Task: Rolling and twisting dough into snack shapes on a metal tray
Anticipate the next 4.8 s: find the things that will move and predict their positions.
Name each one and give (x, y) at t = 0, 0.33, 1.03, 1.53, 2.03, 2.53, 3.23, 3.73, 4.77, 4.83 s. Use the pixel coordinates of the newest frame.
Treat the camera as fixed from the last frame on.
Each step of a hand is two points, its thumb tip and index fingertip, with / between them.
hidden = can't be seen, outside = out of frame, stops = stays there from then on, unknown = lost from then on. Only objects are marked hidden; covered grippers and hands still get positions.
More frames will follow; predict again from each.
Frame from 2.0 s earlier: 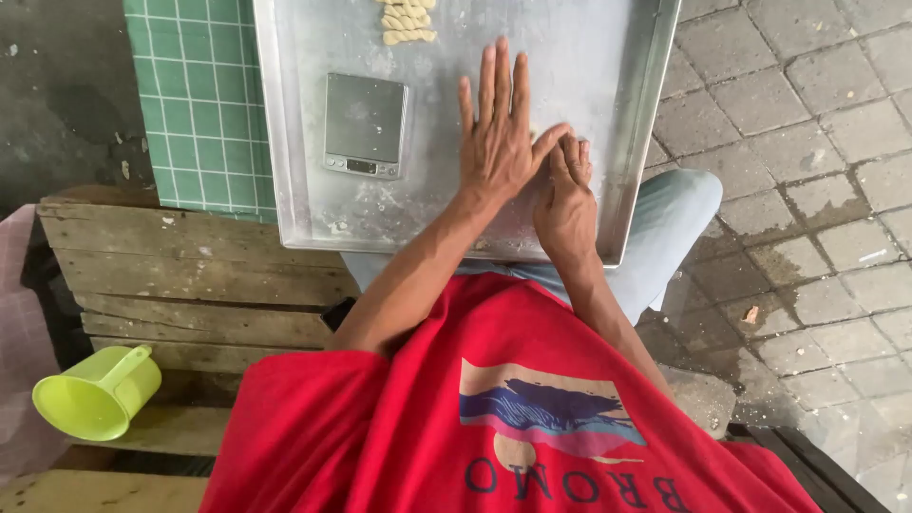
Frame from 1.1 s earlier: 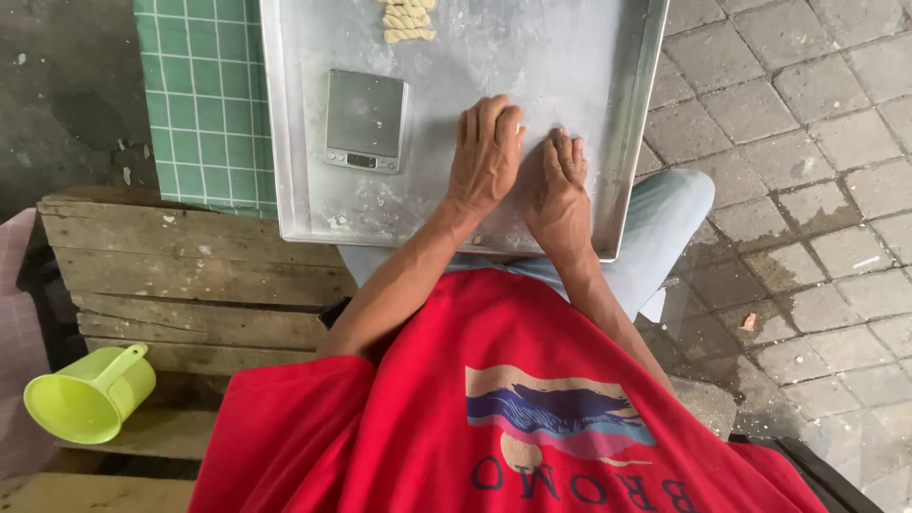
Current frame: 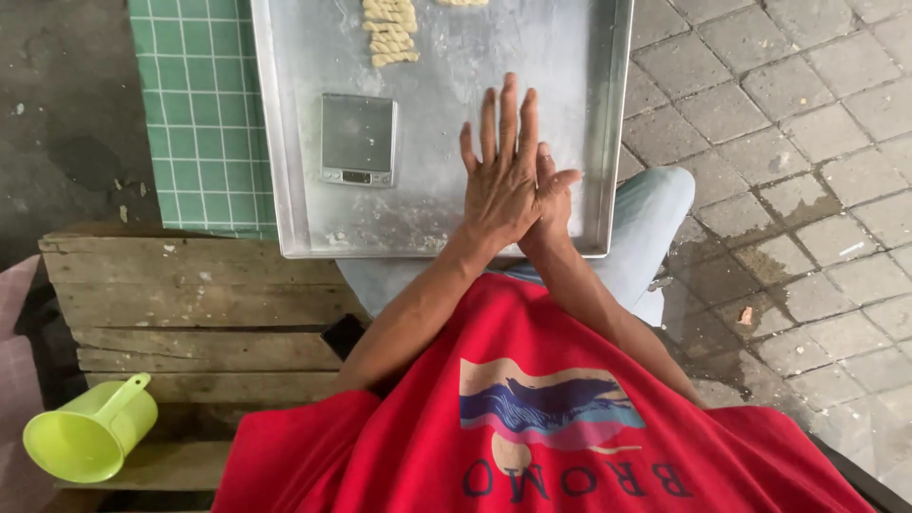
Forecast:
large pale dough ball: hidden (508, 188) (510, 172) (473, 136) (488, 192) (511, 204) (460, 184) (473, 124) (487, 124) (486, 131)
left hand: (576, 168)/(537, 98) (534, 193)/(522, 165) (452, 174)/(455, 133) (468, 210)/(459, 198) (492, 197)/(462, 165) (519, 219)/(510, 189) (485, 177)/(471, 151) (479, 96)/(484, 123) (489, 154)/(493, 106) (495, 151)/(492, 114)
right hand: (556, 156)/(518, 155) (563, 149)/(503, 168) (488, 168)/(502, 142) (463, 56)/(481, 8) (532, 152)/(507, 121) (531, 148)/(478, 145) (564, 159)/(465, 156) (602, 145)/(553, 149) (540, 104)/(522, 116) (511, 131)/(513, 115)

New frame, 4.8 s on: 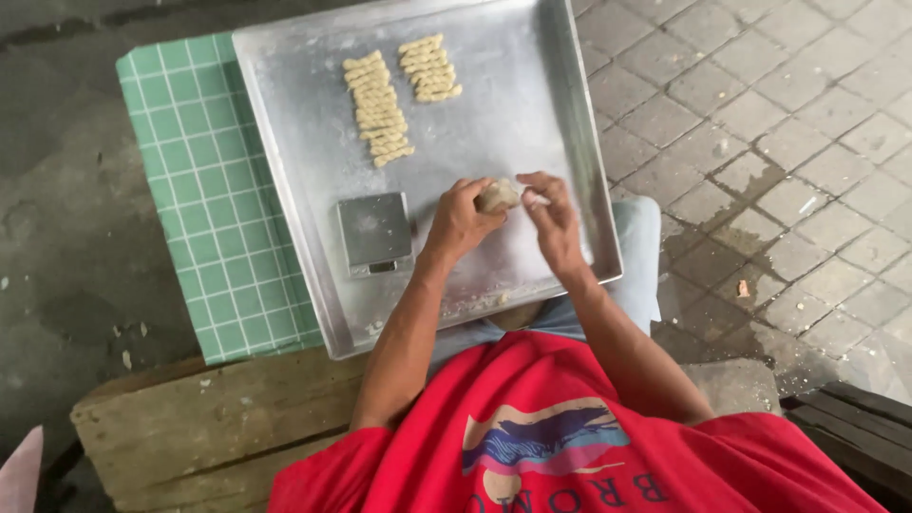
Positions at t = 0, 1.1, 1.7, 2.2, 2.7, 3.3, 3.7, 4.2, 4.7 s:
large pale dough ball: (494, 198) (481, 238) (473, 201) (473, 247) (473, 252) (459, 264) (452, 267) (453, 271) (447, 273)
left hand: (508, 213)/(494, 183) (532, 223)/(511, 238) (488, 226)/(468, 183) (480, 262)/(475, 242) (478, 268)/(468, 264) (466, 286)/(446, 268) (464, 284)/(439, 269) (475, 278)/(436, 259) (383, 221)/(371, 219)
right hand: (527, 196)/(522, 182) (626, 258)/(594, 245) (539, 225)/(533, 213) (479, 251)/(479, 239) (475, 247)/(472, 242) (373, 246)/(382, 257) (454, 265)/(450, 256) (470, 256)/(463, 251) (517, 251)/(506, 241)

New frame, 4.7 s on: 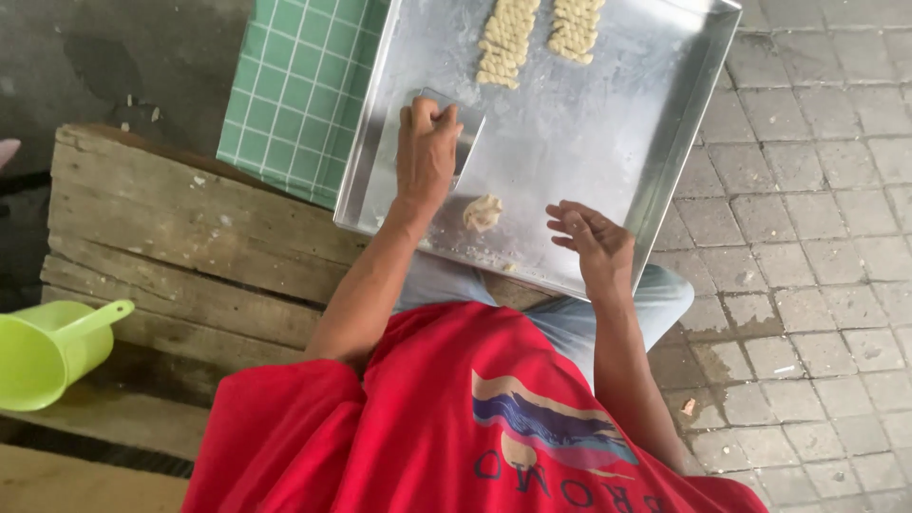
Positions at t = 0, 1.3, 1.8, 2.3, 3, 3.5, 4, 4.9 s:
small pale dough piece: hidden (551, 243) (548, 246) (550, 251) (551, 251) hidden hidden (574, 220)
left hand: (459, 127)/(451, 116) (549, 235)/(544, 224) (549, 249)/(546, 237) (549, 244)/(548, 252) (554, 238)/(556, 240) (571, 203)/(607, 215) (605, 267)/(618, 203) (548, 176)/(582, 165)
right hand: (571, 215)/(561, 205) (553, 254)/(561, 244) (550, 252)/(555, 244) (549, 265)/(559, 241) (550, 254)/(561, 244) (565, 269)/(587, 167) (596, 230)/(584, 191) (619, 186)/(599, 150)

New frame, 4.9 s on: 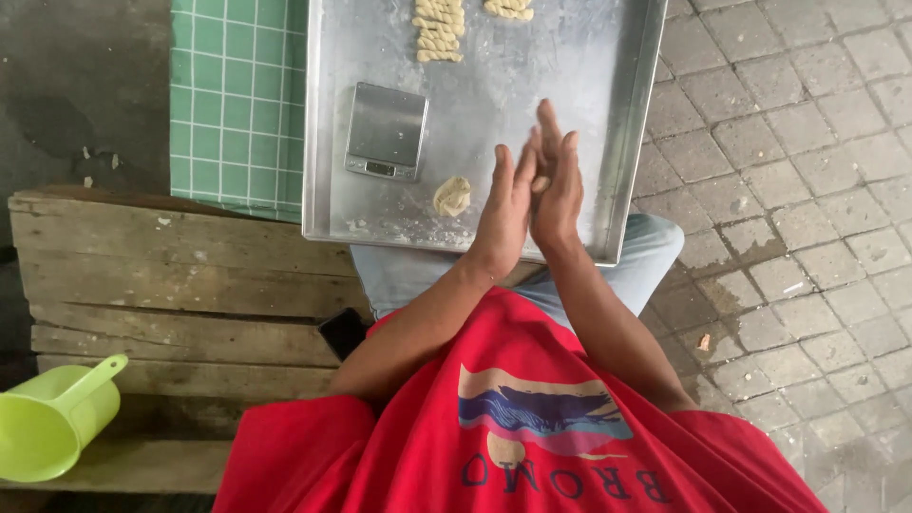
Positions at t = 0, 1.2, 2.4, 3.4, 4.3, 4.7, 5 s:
left hand: (500, 144)/(538, 125) (479, 198)/(482, 155) (551, 162)/(556, 109) (619, 96)/(607, 32) (629, 78)/(607, 15) (614, 125)/(595, 62) (612, 44)/outside
right hand: (578, 140)/(553, 106) (492, 154)/(515, 108) (600, 138)/(617, 102) (628, 152)/(670, 125) (630, 154)/(667, 128) stops

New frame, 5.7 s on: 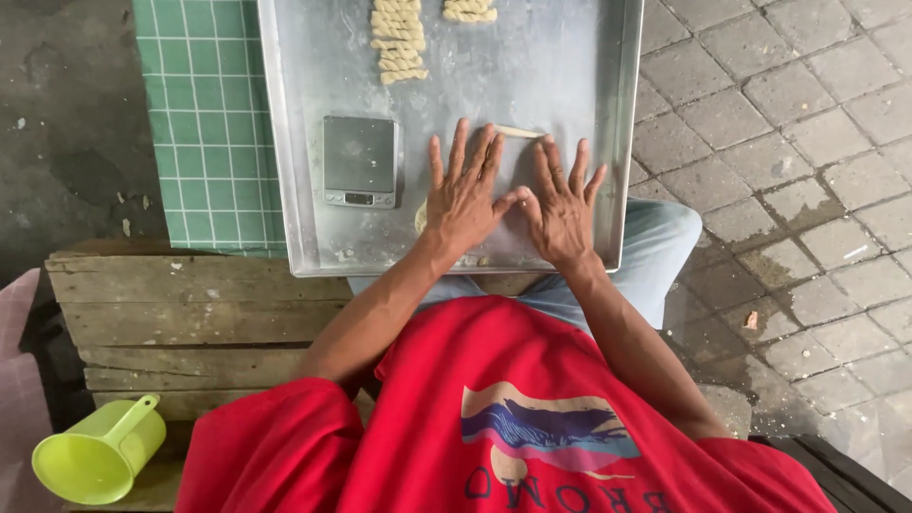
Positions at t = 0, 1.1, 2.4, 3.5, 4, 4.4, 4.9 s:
small pale dough piece: (517, 133) (503, 100) (507, 149) (496, 91) (495, 124) (496, 140) (497, 159)
left hand: (520, 193)/(501, 134) (481, 104)/(481, 90) (526, 192)/(497, 143) (477, 114)/(471, 78) (515, 187)/(494, 132) (502, 173)/(487, 128) (517, 201)/(489, 156)
right hand: (517, 192)/(539, 146) (520, 114)/(516, 84) (504, 182)/(516, 124) (534, 113)/(514, 76) (510, 179)/(510, 119) (492, 175)/(494, 117) (501, 196)/(504, 144)

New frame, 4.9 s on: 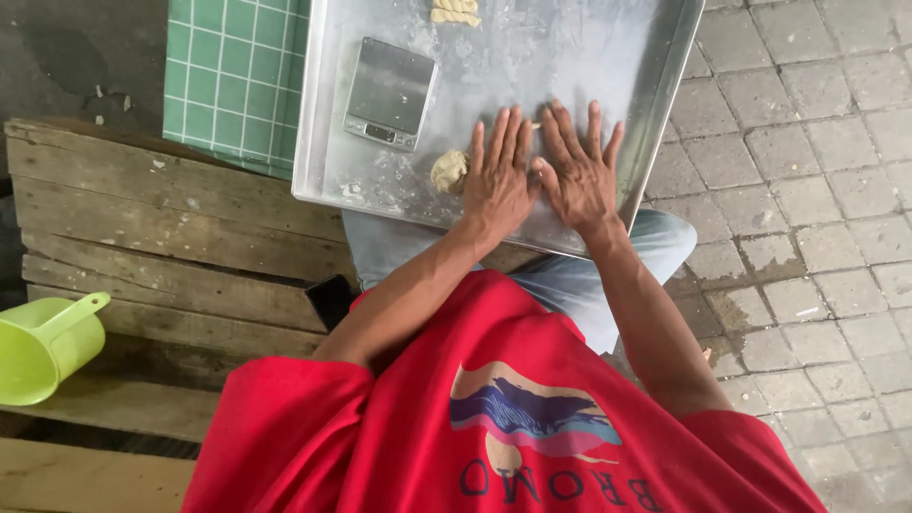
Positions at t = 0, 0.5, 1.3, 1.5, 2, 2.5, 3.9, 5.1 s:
small pale dough piece: (536, 125) (535, 142) (534, 167) (530, 190) (519, 192) (518, 196) (527, 189) (512, 191)
left hand: (544, 173)/(527, 121) (532, 180)/(528, 131) (510, 171)/(509, 174) (528, 189)/(525, 183) (513, 200)/(522, 188) (507, 202)/(524, 195) (522, 194)/(514, 206) (512, 194)/(516, 175)
right hand: (532, 162)/(546, 111) (522, 175)/(535, 126) (566, 195)/(569, 182) (550, 181)/(546, 176) (533, 191)/(537, 185) (530, 196)/(537, 184) (525, 203)/(525, 195) (523, 203)/(517, 198)

